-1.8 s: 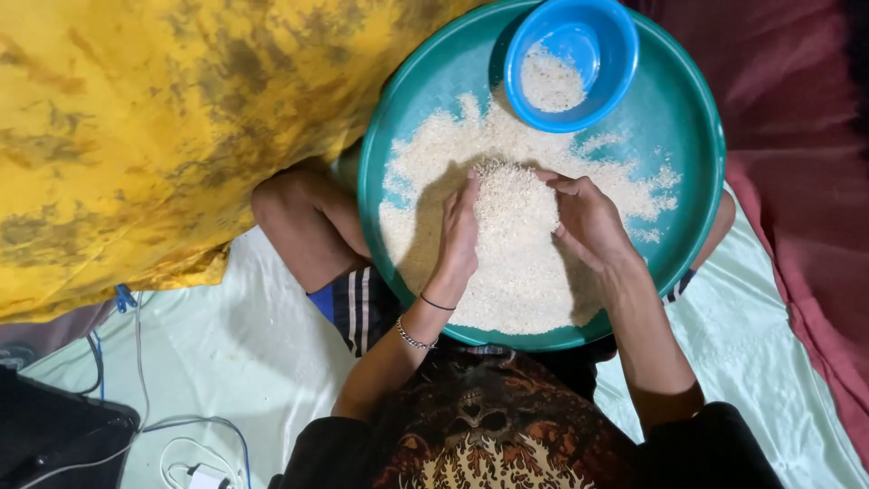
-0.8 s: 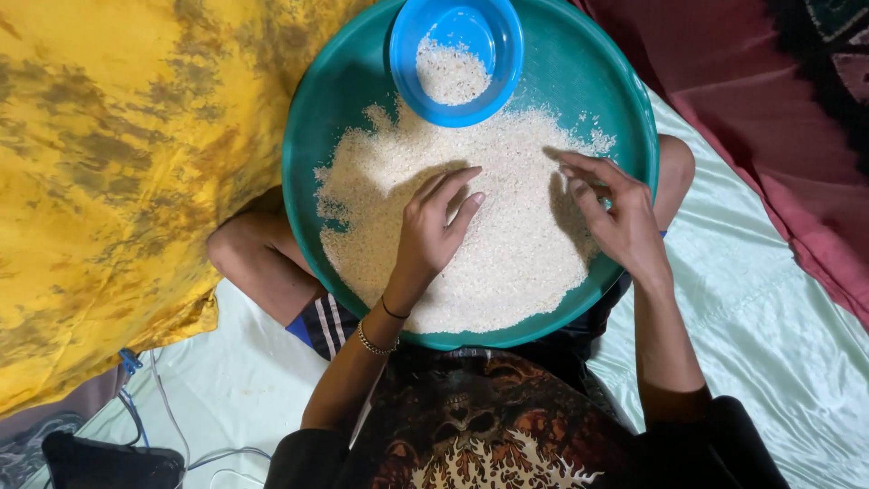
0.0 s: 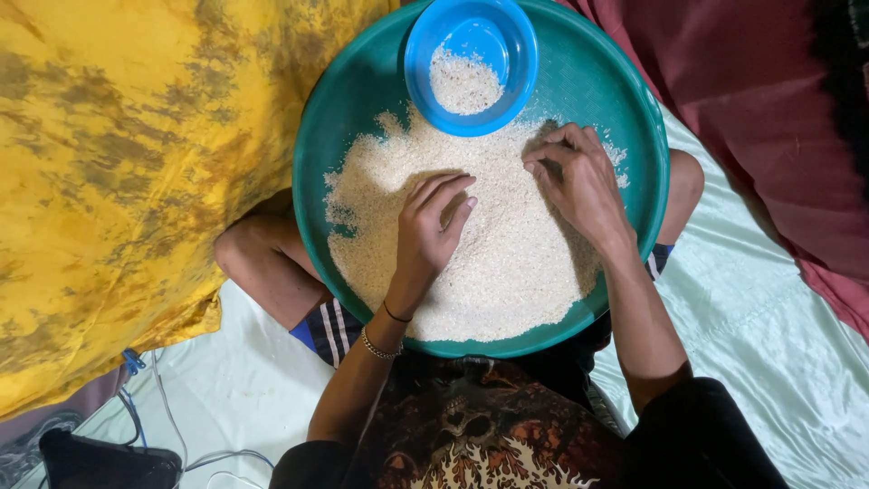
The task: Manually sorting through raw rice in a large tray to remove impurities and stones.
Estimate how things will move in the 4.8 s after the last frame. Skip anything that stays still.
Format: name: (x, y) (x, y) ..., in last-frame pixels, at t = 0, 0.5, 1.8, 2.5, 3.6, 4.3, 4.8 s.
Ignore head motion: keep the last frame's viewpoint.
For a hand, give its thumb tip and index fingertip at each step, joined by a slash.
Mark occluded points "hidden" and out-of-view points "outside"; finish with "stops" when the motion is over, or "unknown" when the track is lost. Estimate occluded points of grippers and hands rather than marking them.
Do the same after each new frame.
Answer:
left hand: (474, 199)/(475, 180) (512, 158)/(515, 151) (450, 166)/(449, 148) (488, 184)/(488, 173) (446, 290)/(445, 280) (407, 240)/(406, 235) (447, 100)/(446, 61)
right hand: (528, 167)/(525, 159) (550, 154)/(553, 155) (530, 151)/(521, 143) (516, 165)/(518, 159) (506, 206)/(503, 200) (488, 199)/(491, 196) (482, 88)/(475, 79)

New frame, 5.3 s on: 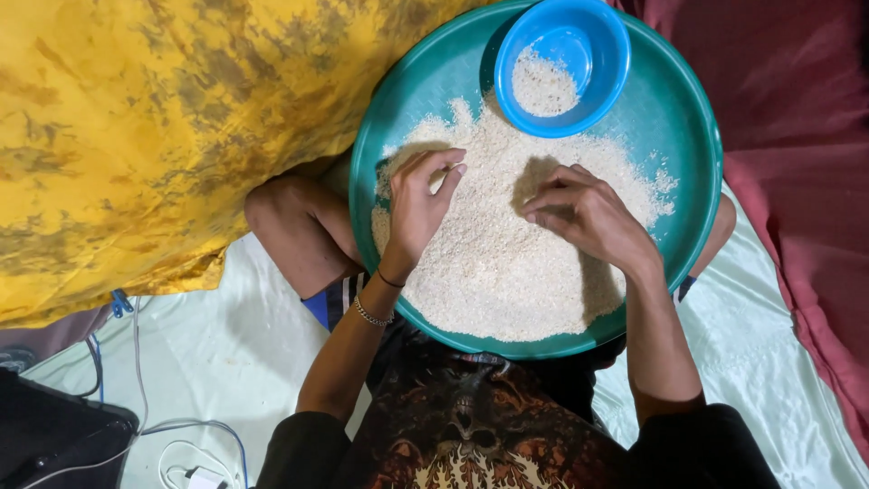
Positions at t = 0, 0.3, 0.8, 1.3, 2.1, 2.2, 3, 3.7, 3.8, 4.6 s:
left hand: (464, 168)/(466, 154) (450, 182)/(450, 171) (460, 168)/(463, 166) (548, 96)/(543, 86) (404, 217)/(409, 190) (402, 222)/(402, 190) (418, 204)/(432, 194) (474, 190)/(483, 173) (471, 191)/(475, 171) (495, 192)/(501, 184)
right hand: (530, 218)/(526, 212) (527, 232)/(522, 227) (540, 206)/(540, 201) (566, 99)/(566, 90) (533, 195)/(515, 181) (528, 193)/(513, 175) (520, 176)/(531, 175) (602, 207)/(590, 180) (612, 203)/(599, 179) (515, 229)/(507, 204)

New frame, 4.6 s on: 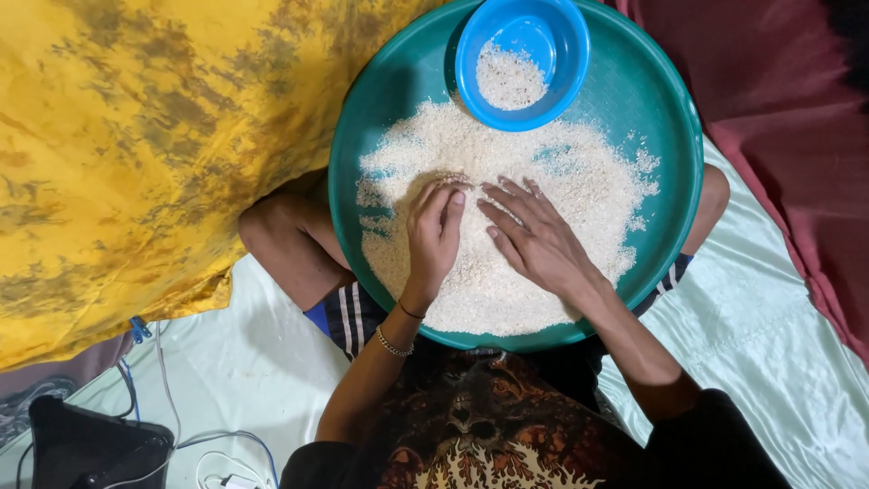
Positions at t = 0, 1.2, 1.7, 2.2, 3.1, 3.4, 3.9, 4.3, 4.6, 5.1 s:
left hand: (463, 195)/(471, 186) (434, 173)/(442, 147) (433, 176)/(440, 154) (434, 176)/(440, 154) (454, 174)/(452, 164) (490, 226)/(489, 217) (476, 175)/(477, 174) (513, 91)/(519, 69) (498, 106)/(504, 81) (424, 204)/(428, 198)
right hand: (486, 230)/(478, 205) (474, 173)/(470, 164) (470, 167)/(470, 160) (468, 166)/(464, 161) (523, 212)/(523, 210) (518, 215)/(515, 213) (526, 158)/(525, 158) (542, 89)/(532, 82) (542, 91)/(534, 83) (493, 178)/(485, 172)

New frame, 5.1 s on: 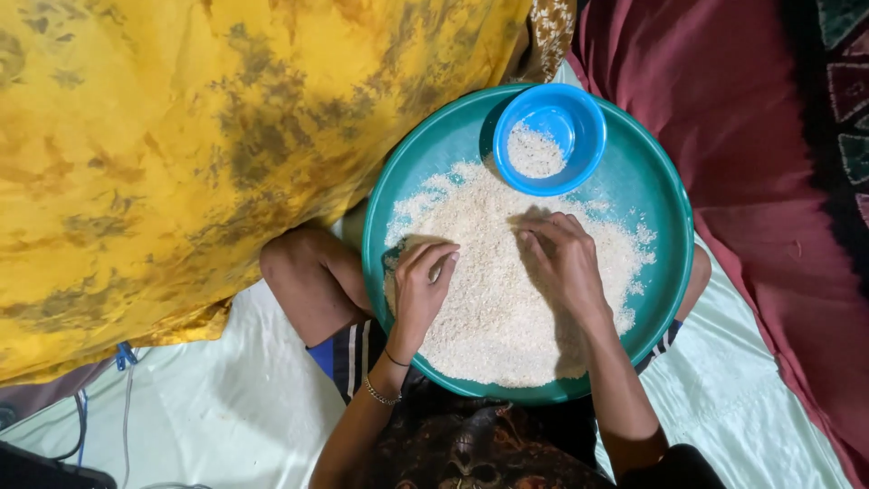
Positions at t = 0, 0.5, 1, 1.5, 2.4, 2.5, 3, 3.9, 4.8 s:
left hand: (456, 251)/(461, 246) (457, 246)/(459, 242) (473, 209)/(476, 210) (542, 161)/(542, 159) (491, 333)/(467, 259) (485, 332)/(467, 256) (471, 315)/(480, 257) (509, 357)/(496, 267) (449, 305)/(463, 260)
right hand: (523, 234)/(515, 228) (504, 223)/(508, 218) (523, 219)/(523, 217) (547, 173)/(554, 174) (498, 337)/(496, 279) (491, 363)/(498, 275) (520, 328)/(500, 268) (540, 354)/(532, 271) (551, 304)/(555, 261)

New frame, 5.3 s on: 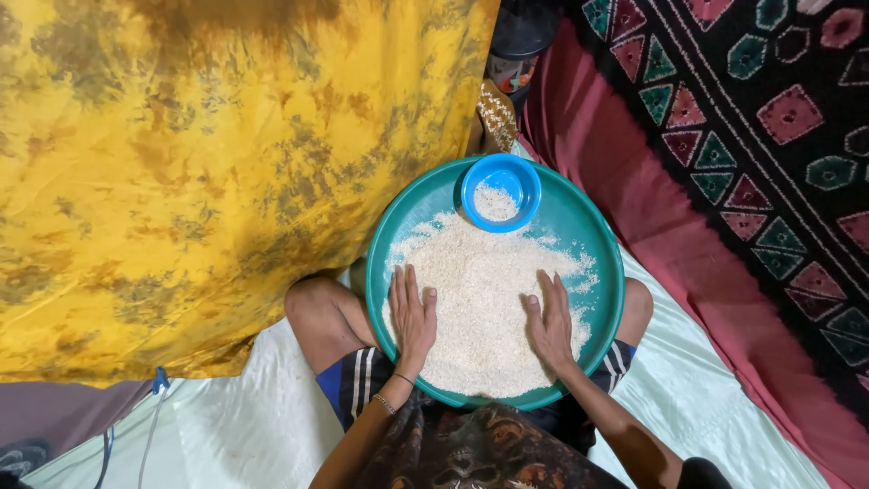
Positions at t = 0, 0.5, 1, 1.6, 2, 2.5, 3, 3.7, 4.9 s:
left hand: (432, 287)/(411, 265) (447, 283)/(440, 262) (456, 392)/(453, 307) (443, 373)/(452, 306) (437, 360)/(451, 298) (425, 328)/(444, 290) (428, 308)/(400, 283) (422, 310)/(395, 292) (475, 290)/(479, 268)
right hand: (532, 290)/(541, 270) (511, 292)/(512, 270) (477, 365)/(491, 299) (470, 388)/(463, 333) (516, 364)/(485, 327) (522, 337)/(511, 312) (535, 319)/(560, 298) (536, 325)/(554, 306) (483, 295)/(484, 276)

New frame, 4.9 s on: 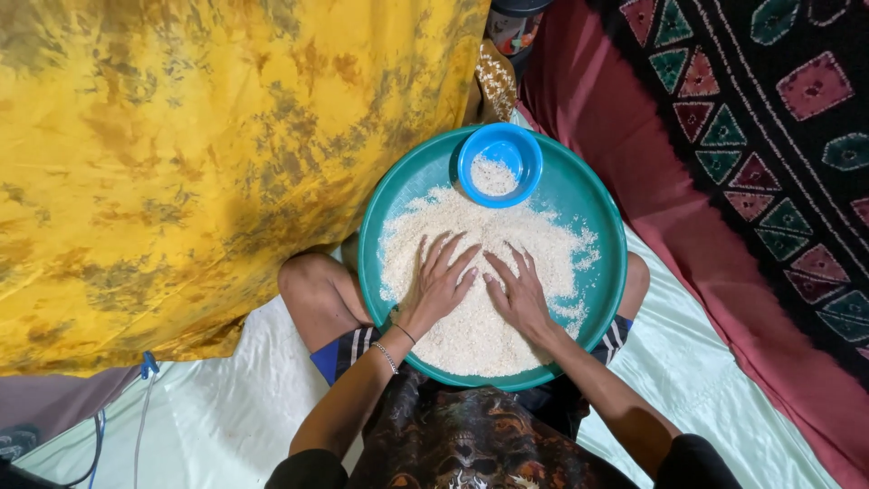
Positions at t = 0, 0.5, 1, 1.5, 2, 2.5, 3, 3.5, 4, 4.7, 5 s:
left hand: (476, 271)/(480, 248) (456, 278)/(455, 251) (458, 384)/(466, 301) (450, 353)/(462, 285) (431, 317)/(454, 282) (413, 349)/(431, 272) (413, 325)/(433, 265) (436, 293)/(399, 266) (431, 281)/(396, 261) (463, 246)/(453, 226) (471, 266)/(464, 245)
right hand: (485, 276)/(485, 255) (505, 293)/(506, 268) (479, 379)/(479, 312) (495, 358)/(472, 314) (516, 329)/(502, 306) (483, 385)/(472, 327) (521, 335)/(488, 281) (535, 311)/(566, 285) (544, 295)/(567, 274) (527, 253)/(541, 234) (511, 265)/(525, 245)

